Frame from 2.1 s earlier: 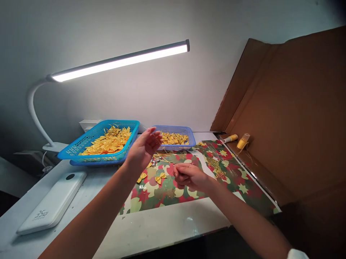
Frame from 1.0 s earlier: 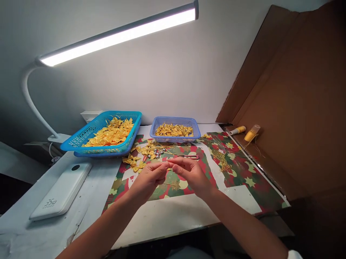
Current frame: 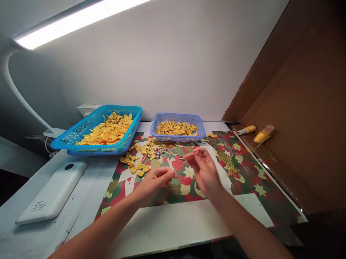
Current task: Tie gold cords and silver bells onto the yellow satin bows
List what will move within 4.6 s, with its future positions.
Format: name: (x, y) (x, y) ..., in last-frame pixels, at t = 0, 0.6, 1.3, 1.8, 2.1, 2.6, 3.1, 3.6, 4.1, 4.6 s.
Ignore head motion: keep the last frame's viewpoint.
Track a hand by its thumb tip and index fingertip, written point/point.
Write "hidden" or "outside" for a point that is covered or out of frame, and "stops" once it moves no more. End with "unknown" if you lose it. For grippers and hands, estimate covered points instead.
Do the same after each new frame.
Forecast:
yellow satin bow: (165, 173) (165, 173) (168, 168) (169, 171) (171, 168) (173, 171) stops
thin gold cord: (179, 170) (225, 158) (178, 171) (182, 171) (177, 176) stops
left hand: (177, 174)/(175, 184) (163, 180)/(163, 179) (172, 171)/(170, 168) (170, 174)/(171, 169) (170, 171)/(170, 166) (171, 173)/(172, 167) (171, 174)/(172, 167) (171, 176)/(173, 168) (173, 176)/(176, 170) (172, 175)/(174, 167)
right hand: (196, 152)/(195, 154) (253, 130)/(257, 129) (180, 166)/(180, 170) (183, 165)/(182, 171) (179, 175)/(178, 180) (179, 176)/(177, 180) (179, 176)/(178, 180) (179, 176)/(177, 181) (178, 176)/(176, 181) (177, 175)/(175, 179)

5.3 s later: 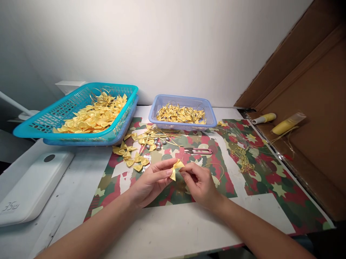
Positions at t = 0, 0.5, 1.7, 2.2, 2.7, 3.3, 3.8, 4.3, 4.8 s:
yellow satin bow: (176, 169) (177, 169) (176, 170) (176, 170) (179, 174) (179, 176) (176, 172) (173, 174) (163, 166)
thin gold cord: (181, 171) (181, 171) (181, 172) (181, 172) (182, 175) (183, 169) (216, 158) (200, 160) (186, 162)
left hand: (174, 172)/(176, 161) (175, 172)/(177, 162) (174, 174)/(176, 162) (174, 173)/(176, 162) (178, 178)/(181, 166) (182, 175)/(184, 164) (176, 174)/(181, 165) (170, 176)/(182, 168) (157, 150)/(160, 147)
right hand: (184, 173)/(182, 178) (185, 173)/(182, 178) (185, 173)/(183, 179) (186, 173)/(182, 180) (183, 175)/(180, 182) (186, 169)/(181, 170) (264, 149)/(255, 157) unknown

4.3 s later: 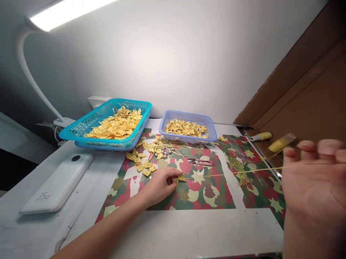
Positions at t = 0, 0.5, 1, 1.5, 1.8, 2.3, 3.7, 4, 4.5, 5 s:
yellow satin bow: (179, 179) (171, 171) (171, 171) (171, 171) (171, 171) hidden hidden (179, 178) stops
thin gold cord: (203, 167) (191, 168) (183, 167) (185, 172) (183, 175) (180, 174) (182, 184) stops
small silver bell: hidden hidden (179, 165) (182, 172) (181, 174) hidden (184, 194) stops
left hand: (175, 182)/(186, 176) (164, 158)/(167, 156) (180, 164)/(180, 171) (182, 173)/(183, 169) (181, 174)/(180, 176) (179, 172)/(179, 173) (181, 182)/(178, 171) (179, 181)/(175, 174) (177, 178)/(173, 175) (177, 177)/(172, 171)

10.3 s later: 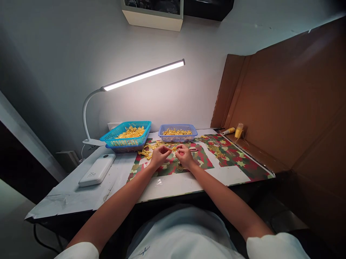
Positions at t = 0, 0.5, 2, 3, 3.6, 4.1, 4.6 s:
yellow satin bow: (174, 149) (174, 149) hidden (169, 148) (175, 161) (177, 177) (177, 177)
thin gold cord: (175, 153) (175, 154) (178, 144) (187, 143) (192, 145) (183, 152) (178, 152)
left hand: (172, 151)/(169, 152) (172, 151)/(170, 153) (171, 155)/(172, 156) (167, 147)/(170, 146) (181, 167)/(176, 162) (180, 181)/(177, 178) (180, 185)/(179, 180)
right hand: (176, 153)/(178, 158) (176, 153)/(178, 158) (180, 132)/(183, 135) unknown

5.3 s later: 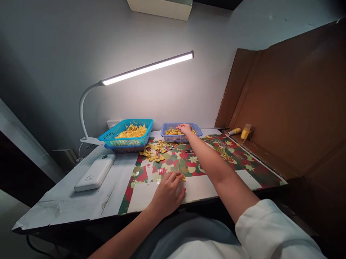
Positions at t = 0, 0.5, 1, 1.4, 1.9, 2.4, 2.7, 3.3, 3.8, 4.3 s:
left hand: (183, 188)/(186, 178) (179, 181)/(178, 178) (182, 173)/(172, 175) (180, 174)/(174, 172) (167, 156)/(167, 157) (167, 155)/(167, 156) (173, 151)/(172, 142) (171, 148)/(170, 153) (170, 147)/(169, 150) (173, 152)/(170, 152)

